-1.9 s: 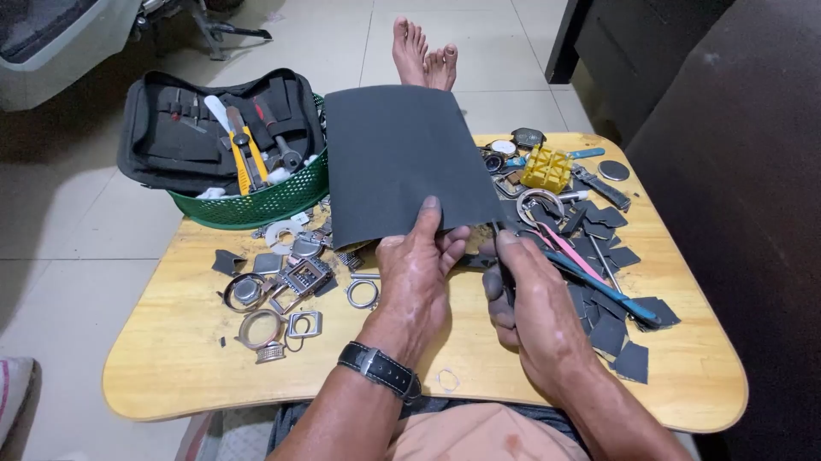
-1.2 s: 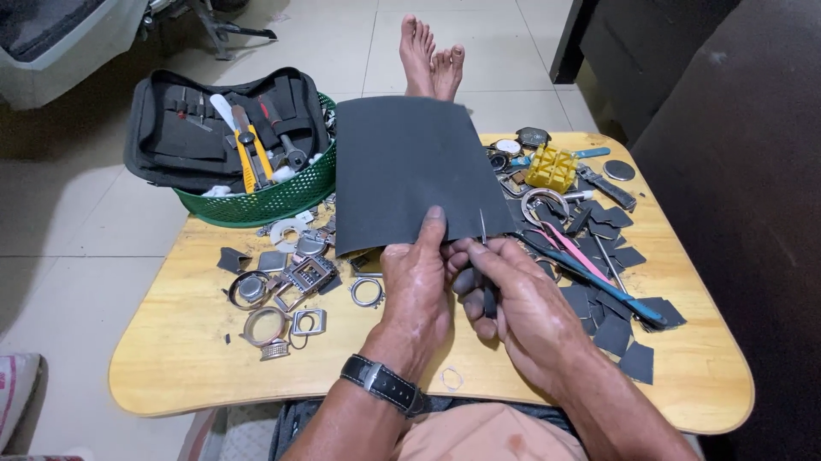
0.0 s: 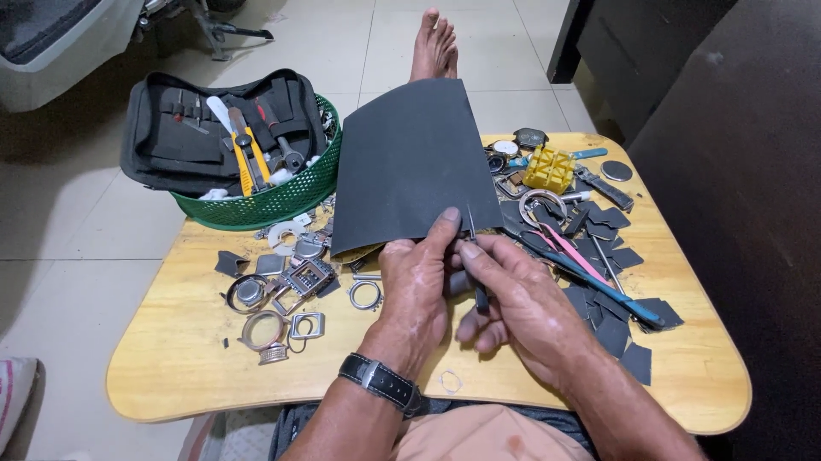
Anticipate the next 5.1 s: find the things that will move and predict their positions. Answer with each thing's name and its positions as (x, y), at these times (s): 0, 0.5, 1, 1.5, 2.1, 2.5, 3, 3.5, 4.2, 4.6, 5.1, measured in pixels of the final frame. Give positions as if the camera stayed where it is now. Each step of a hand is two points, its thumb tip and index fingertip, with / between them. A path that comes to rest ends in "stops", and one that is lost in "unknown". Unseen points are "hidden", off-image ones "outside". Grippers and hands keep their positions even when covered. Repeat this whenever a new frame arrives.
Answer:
large dark gray sandpaper sheet: (413, 166) (414, 169) (414, 173) (425, 171) (428, 170) (430, 172) (432, 169) (432, 176) (434, 178) (443, 166) (445, 169)
small black snips: (475, 250) (477, 246) (477, 248) (483, 248) (486, 239) (487, 233) (488, 231) (491, 228) (490, 227) (501, 219) (502, 217)
left hand: (449, 218)/(449, 240) (453, 217)/(454, 242) (456, 222)/(453, 239) (464, 223)/(465, 253) (466, 224)/(460, 252) (468, 226)/(466, 255) (441, 205)/(447, 214) (455, 219)/(456, 220) (456, 223)/(455, 217) (470, 220)/(469, 217) (489, 224)/(465, 215)
right hand: (468, 249)/(448, 258) (477, 252)/(457, 266) (475, 257)/(464, 272) (480, 249)/(466, 264) (483, 243)/(468, 261) (487, 244)/(477, 260) (486, 245)/(478, 259) (493, 246)/(479, 258) (493, 248)/(481, 252) (507, 230)/(490, 235) (503, 226)/(492, 233)

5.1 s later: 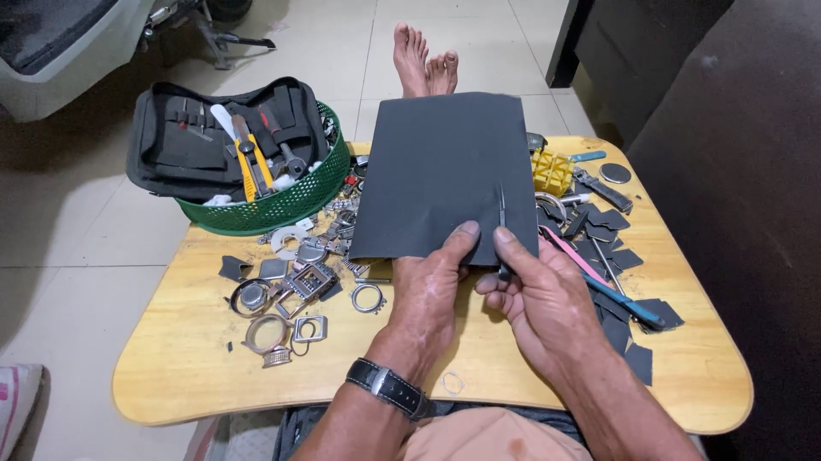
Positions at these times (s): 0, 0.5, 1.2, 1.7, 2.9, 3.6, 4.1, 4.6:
left hand: (489, 231)/(465, 222) (490, 234)/(474, 230) (459, 224)/(458, 235) (468, 234)/(452, 228) (469, 243)/(458, 248) (475, 236)/(464, 254) (477, 239)/(466, 252) (477, 233)/(466, 246)
right hand: (503, 233)/(492, 240) (509, 229)/(496, 240) (498, 233)/(501, 226) (494, 234)/(488, 239) (487, 266)/(480, 241) (481, 261)/(480, 253) stops

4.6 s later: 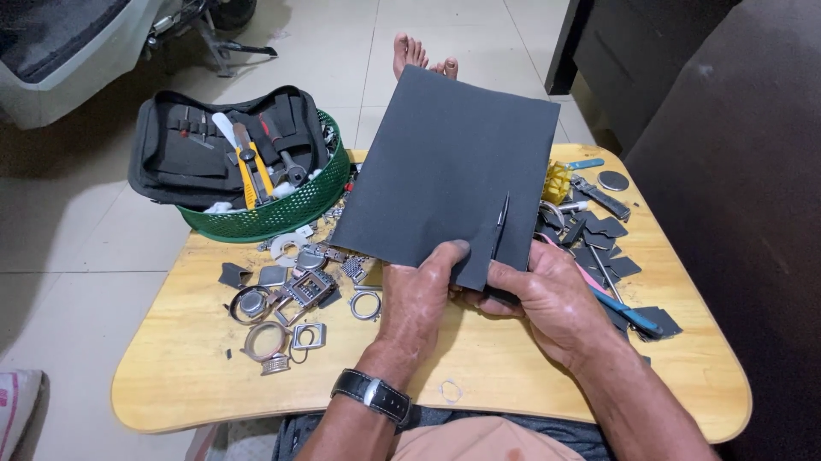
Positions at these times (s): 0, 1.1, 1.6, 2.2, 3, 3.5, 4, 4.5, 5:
small black snips: (500, 227) (495, 229) (502, 225) (506, 221) (508, 222) (516, 218) (523, 217) stops
left hand: (475, 240)/(464, 253) (453, 254)/(463, 256) (471, 258)/(439, 240) (467, 259)/(443, 245) (460, 266)/(441, 253) (459, 275)/(445, 259) (463, 276)/(439, 249) (461, 276)/(436, 252) (462, 277)/(433, 254)
right hand: (478, 265)/(479, 258) (482, 262)/(483, 255) (484, 258)/(486, 251) (487, 256)/(491, 248) (489, 253)/(493, 242) (503, 252)/(502, 239) (506, 250)/(508, 234) (506, 250)/(509, 238) (509, 246)/(511, 229)

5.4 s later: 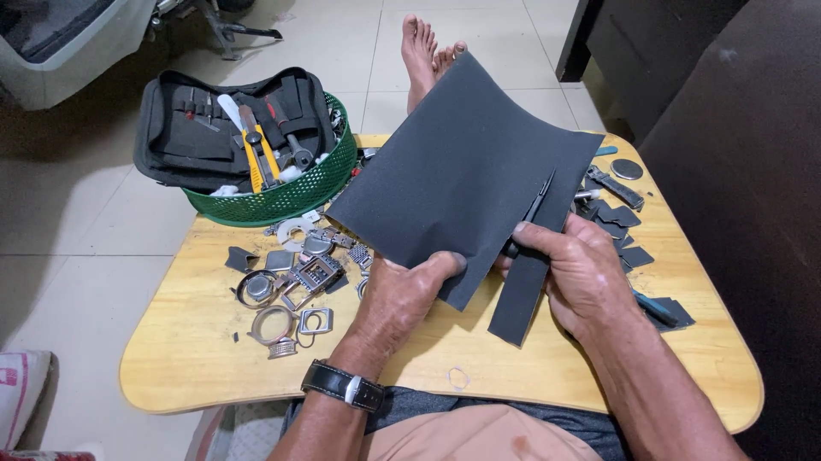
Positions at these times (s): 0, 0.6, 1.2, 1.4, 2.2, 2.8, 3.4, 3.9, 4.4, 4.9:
large dark gray sandpaper sheet: (452, 175) (441, 190) (435, 198) (436, 201) (409, 189) (219, 130) (203, 138) stops
small black snips: (534, 206) (528, 212) (534, 208) (536, 209) (529, 214) (525, 213) (525, 211) (548, 185) (486, 245) (489, 251)
dark gray sandpaper strip: hidden hidden hidden hidden (531, 288) (530, 290) (528, 287) (494, 245) (428, 239) (434, 241)
left hand: (469, 266)/(444, 243) (452, 276)/(438, 248) (437, 283)/(432, 261) (435, 285)/(434, 262) (415, 263)/(418, 271) (239, 124)/(248, 148) (328, 181)/(312, 177) (471, 268)/(468, 272) (417, 224)/(431, 240) (425, 229)/(433, 251)
right hand: (521, 232)/(523, 218) (525, 228)/(524, 220) (531, 229)/(531, 219) (531, 225)/(531, 215) (526, 221)/(531, 224) (519, 220)/(523, 226) (515, 218)/(521, 221) (551, 155)/(562, 164) (485, 260)/(483, 252) (506, 261)/(500, 268)

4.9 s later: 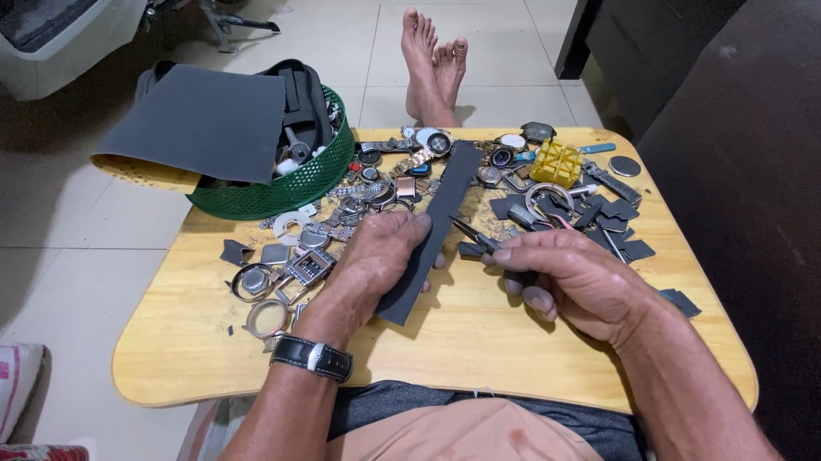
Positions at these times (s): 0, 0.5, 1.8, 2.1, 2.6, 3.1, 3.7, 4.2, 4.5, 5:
small black snips: (488, 243) (484, 247) (481, 247) (481, 249) (478, 251) (482, 233) (496, 224) (480, 246) (475, 246) (473, 245)
dark gray sandpaper strip: (432, 233) (442, 236) (448, 240) (448, 241) (418, 286) (426, 281) (435, 224) (431, 222) (439, 225) (440, 225)
left hand: (423, 221)/(431, 243) (432, 230)/(438, 250) (434, 237)/(441, 256) (435, 238)/(440, 260) (438, 244)/(440, 267) (436, 236)/(431, 260) (419, 224)/(427, 243) (414, 223)/(424, 240) (421, 228)/(429, 246) (424, 229)/(431, 247)
right hand: (504, 253)/(498, 260) (501, 255)/(492, 257) (495, 256)/(487, 264) (496, 259)/(491, 263) (494, 260)/(490, 269) (499, 249)/(481, 244) (507, 233)/(492, 234) (499, 254)/(489, 262) (492, 254)/(484, 260) (490, 255)/(480, 262)

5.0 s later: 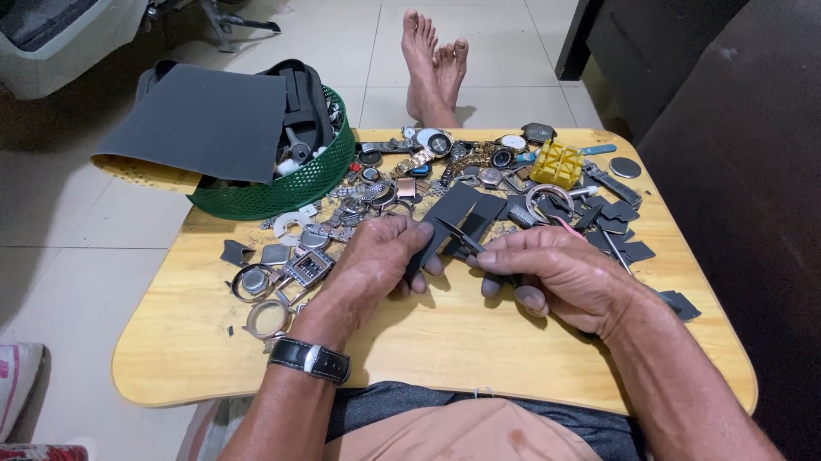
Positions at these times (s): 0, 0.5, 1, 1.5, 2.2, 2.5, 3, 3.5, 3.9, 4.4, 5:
small black snips: (473, 246) (473, 247) (473, 248) (471, 248) (464, 242) (497, 209) (501, 207) (512, 194) (499, 205) (488, 219) (479, 222)
dark gray sandpaper strip: (440, 225) (439, 226) (439, 229) (440, 236) (429, 256) (418, 221) hidden hidden hidden hidden hidden
short dark gray sandpaper strip: (477, 224) (477, 224) (477, 224) (477, 224) (477, 224) (477, 224) (473, 223) (462, 219) (469, 223) (437, 182) (456, 192)
left hand: (424, 230)/(431, 247) (423, 228)/(429, 246) (423, 230)/(429, 247) (430, 233)/(432, 254) (426, 235)/(430, 257) (439, 227)/(433, 209) (461, 266)/(456, 243) (440, 223)/(448, 229) (470, 228)/(459, 223) (411, 212)/(410, 205) (422, 217)/(422, 208)
right hand: (490, 256)/(480, 263) (491, 256)/(482, 262) (488, 262)/(479, 266) (481, 260)/(475, 265) (475, 253)/(471, 259) (513, 222)/(500, 222) (518, 219)/(502, 220) (523, 211)/(508, 203) (505, 222)/(500, 207) (506, 230)/(495, 232) (495, 235)/(487, 241)

